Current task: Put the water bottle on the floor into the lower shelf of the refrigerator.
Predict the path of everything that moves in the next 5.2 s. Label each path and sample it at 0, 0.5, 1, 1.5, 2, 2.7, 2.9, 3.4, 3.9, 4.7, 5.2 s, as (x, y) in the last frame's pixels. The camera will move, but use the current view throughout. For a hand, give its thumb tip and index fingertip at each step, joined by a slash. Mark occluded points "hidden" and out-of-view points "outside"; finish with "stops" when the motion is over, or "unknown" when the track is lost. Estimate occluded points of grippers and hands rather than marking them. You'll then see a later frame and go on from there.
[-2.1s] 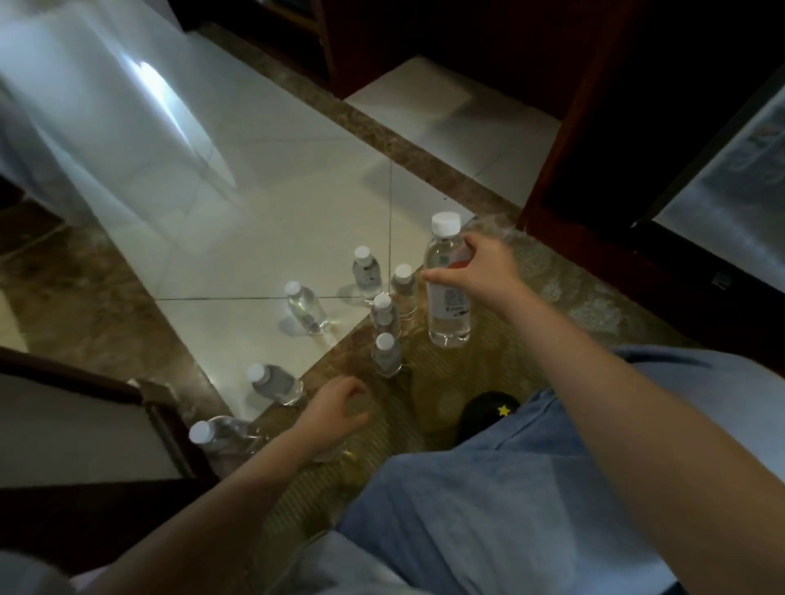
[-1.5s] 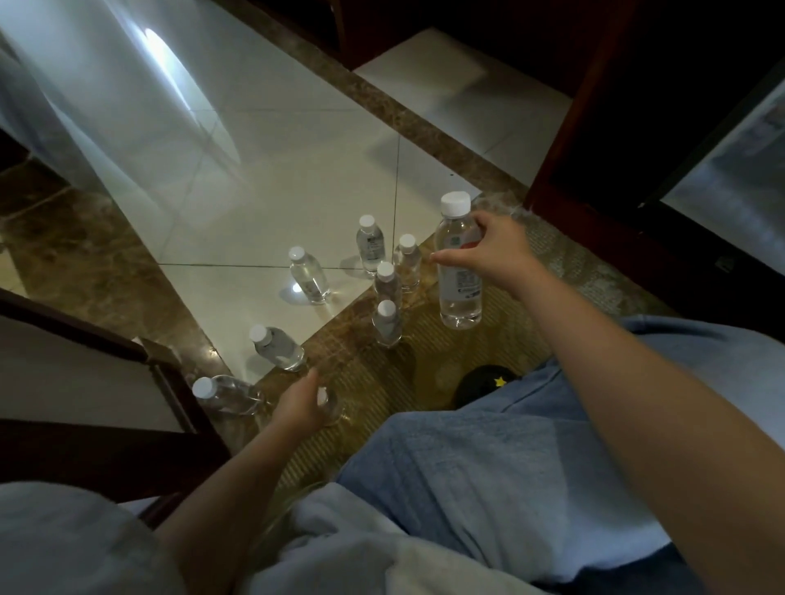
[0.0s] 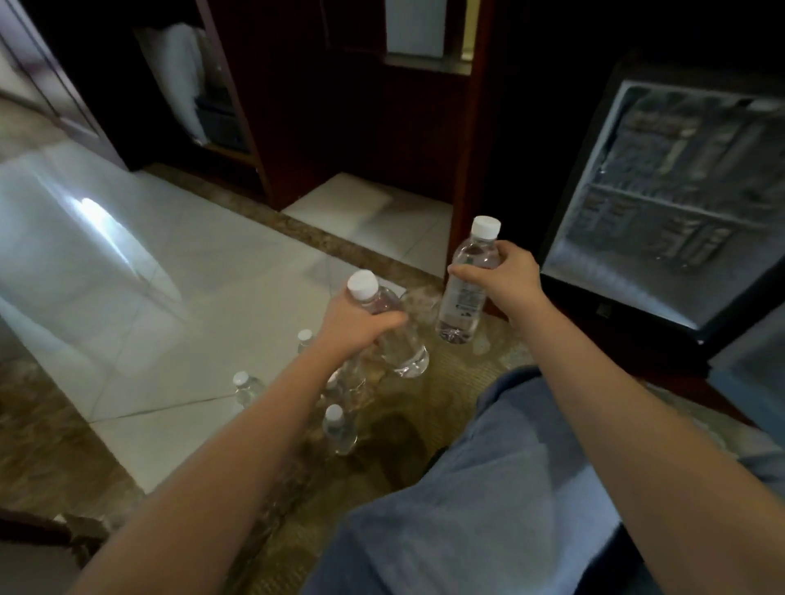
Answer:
clear water bottle with white cap: (469, 282) (656, 252) (651, 275) (607, 231) (584, 223) stops
clear water bottle with white cap: (389, 325) (566, 219) (586, 252) (556, 240) (550, 239) (557, 235) (563, 235) (605, 244) (621, 228) stops
left hand: (404, 319)/(391, 304) (590, 206)/(564, 184) (604, 247)/(582, 228) (568, 245)/(552, 229) (560, 245)/(546, 235) (575, 237)/(553, 227) (585, 230)/(559, 224) (588, 212)/(551, 198) (576, 221)/(550, 206) (564, 237)/(548, 231) (545, 224)/(537, 227)
right hand: (448, 267)/(479, 246) (650, 229)/(694, 219) (635, 257)/(672, 246) (590, 232)/(614, 218) (572, 216)/(599, 206) (559, 274)/(559, 253) (539, 274)/(550, 248) (581, 263)/(598, 255) (595, 243)/(617, 238) (600, 243)/(608, 254) (557, 242)/(561, 246)

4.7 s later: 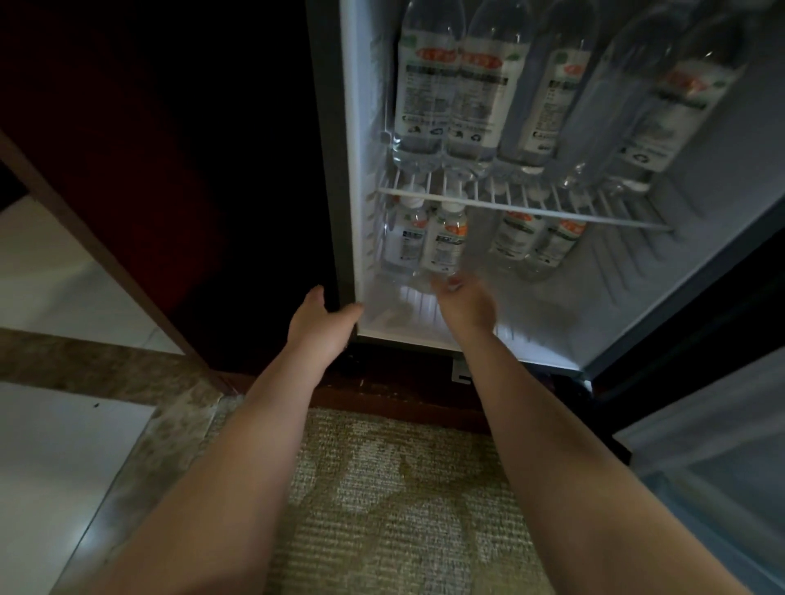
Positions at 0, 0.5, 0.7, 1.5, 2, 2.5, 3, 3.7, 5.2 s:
clear water bottle with white cap: hidden hidden hidden outside outside hidden outside outside (534, 305)
clear water bottle with white cap: hidden hidden hidden outside outside outside outside outside (427, 295)
left hand: (362, 299)/(338, 283) (291, 321)/(289, 315) (87, 397)/(99, 414) outside outside unknown
right hand: (429, 274)/(445, 284) (336, 344)/(349, 342) (162, 417)/(192, 415) outside outside unknown

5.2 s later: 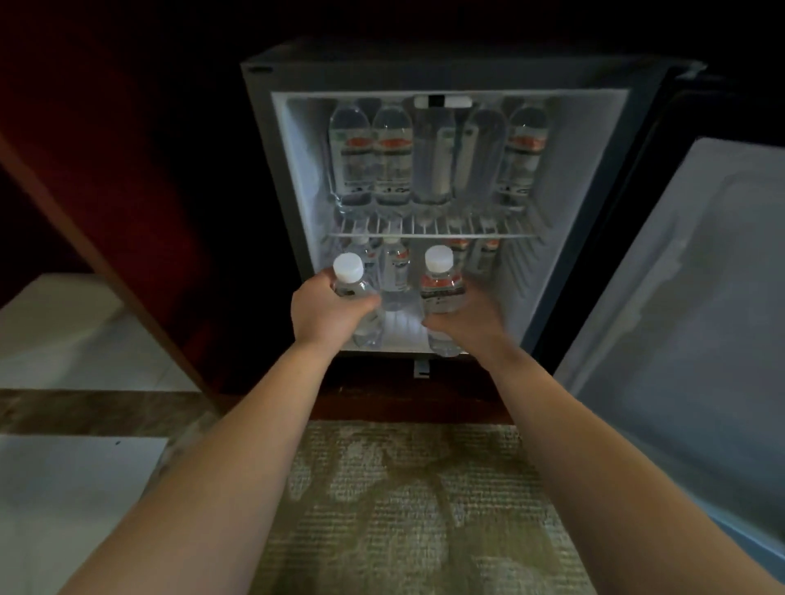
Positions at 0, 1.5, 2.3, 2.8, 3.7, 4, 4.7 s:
clear water bottle with white cap: (443, 301) (424, 266) stops
clear water bottle with white cap: (357, 299) (391, 301) (464, 271) (455, 266) stops
left hand: (381, 293)/(354, 276) (412, 298)/(390, 279) (326, 291)/(311, 300) (332, 302)/(308, 299) (305, 369)/(302, 362) (119, 469)/(114, 478) outside
right hand: (420, 321)/(435, 289) (402, 350)/(401, 307) (447, 292)/(468, 276) (433, 291)/(448, 275) (345, 348)/(368, 346) (147, 463)/(198, 442) outside

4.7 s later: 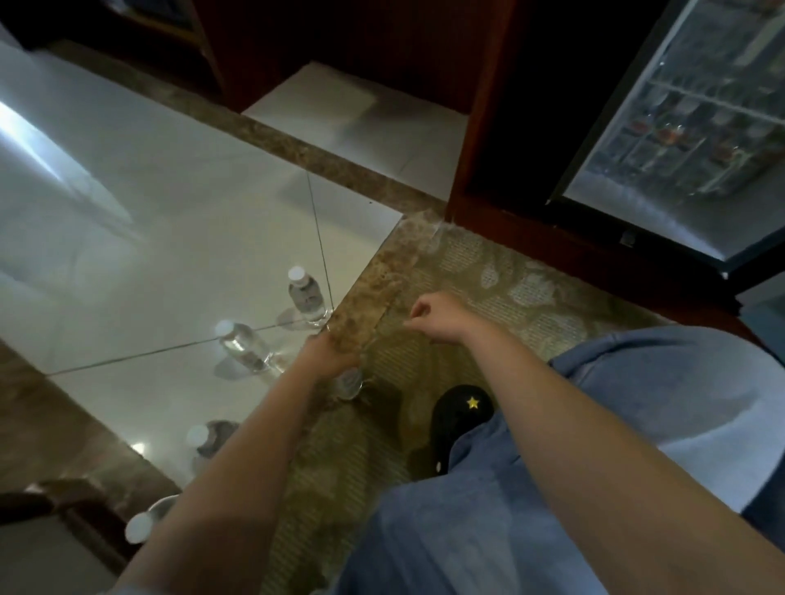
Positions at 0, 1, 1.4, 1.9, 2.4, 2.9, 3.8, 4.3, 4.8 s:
clear water bottle with white cap: (343, 374) (405, 288) (429, 291) (434, 285) (422, 286) (478, 243) outside (763, 195) (748, 189)
clear water bottle with white cap: (307, 296) (307, 296) (307, 296) (307, 296) (318, 284) (396, 209) outside (722, 136) (683, 152)
left hand: (365, 357)/(346, 339) (415, 266)/(406, 252) (377, 249)/(367, 256) (333, 295)/(294, 296) (331, 288)/(303, 284) (411, 217)/(384, 204) outside/(773, 69) (737, 141)/(702, 126) (698, 159)/(669, 147)
right hand: (401, 323)/(407, 321) (390, 336)/(405, 266) (410, 315)/(423, 285) (413, 306)/(431, 287) (401, 307)/(418, 285) (452, 260)/(480, 244) outside (738, 195)/(768, 190) (730, 187)/(747, 195)

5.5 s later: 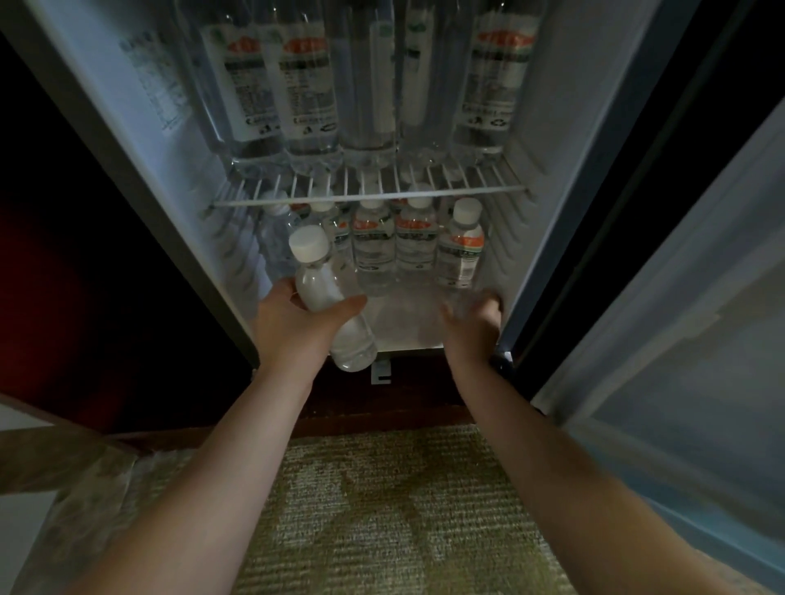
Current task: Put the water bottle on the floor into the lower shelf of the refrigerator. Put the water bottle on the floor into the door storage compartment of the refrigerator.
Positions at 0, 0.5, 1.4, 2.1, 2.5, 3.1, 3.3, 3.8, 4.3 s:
clear water bottle with white cap: (332, 299) (326, 307) (395, 396) outside (717, 454) outside stops
left hand: (363, 294)/(333, 282) (353, 300)/(321, 288) (441, 374)/(387, 336) (700, 373)/(586, 256) (752, 326)/(720, 278) (602, 480)/(561, 422) outside/(515, 520) unknown
right hand: (440, 303)/(475, 298) (454, 251)/(440, 279) (417, 310)/(404, 310) outside (673, 381)/(683, 354) outside outside/(675, 565) unknown

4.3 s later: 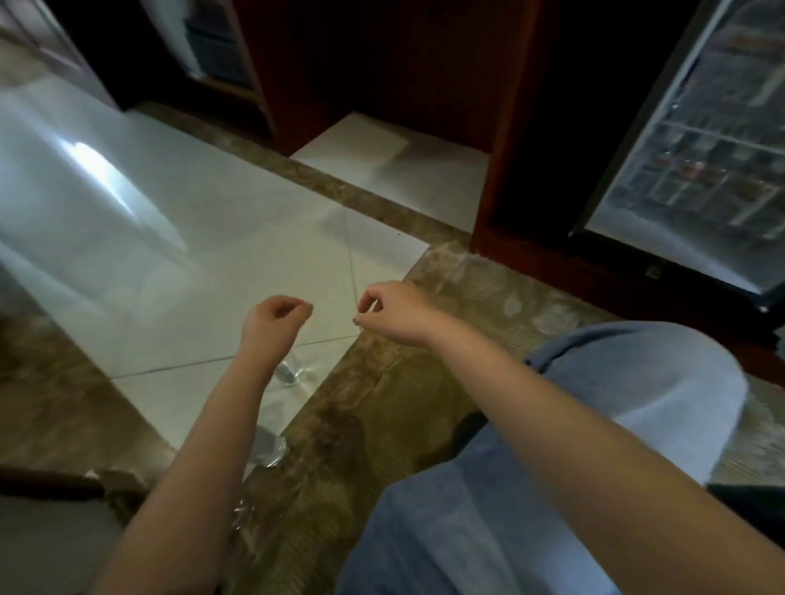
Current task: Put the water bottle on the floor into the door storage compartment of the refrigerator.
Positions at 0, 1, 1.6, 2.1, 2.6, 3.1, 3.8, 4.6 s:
clear water bottle with white cap: (264, 448) (282, 429) (352, 349) (378, 343) (380, 334) (445, 269) outside outside
clear water bottle with white cap: (286, 369) (286, 369) (286, 369) (286, 369) (279, 356) (364, 306) (740, 224) (780, 305)
left hand: (310, 305)/(312, 307) (266, 404)/(270, 397) (350, 316)/(349, 300) (272, 359)/(251, 352) (287, 351)/(270, 347) (364, 301)/(361, 283) (715, 207)/(735, 190) (719, 306)/(744, 301)
right hand: (352, 315)/(356, 313) (363, 381)/(370, 374) (352, 381)/(354, 336) (368, 368)/(381, 330) (370, 361)/(385, 326) (418, 293)/(439, 261) outside outside

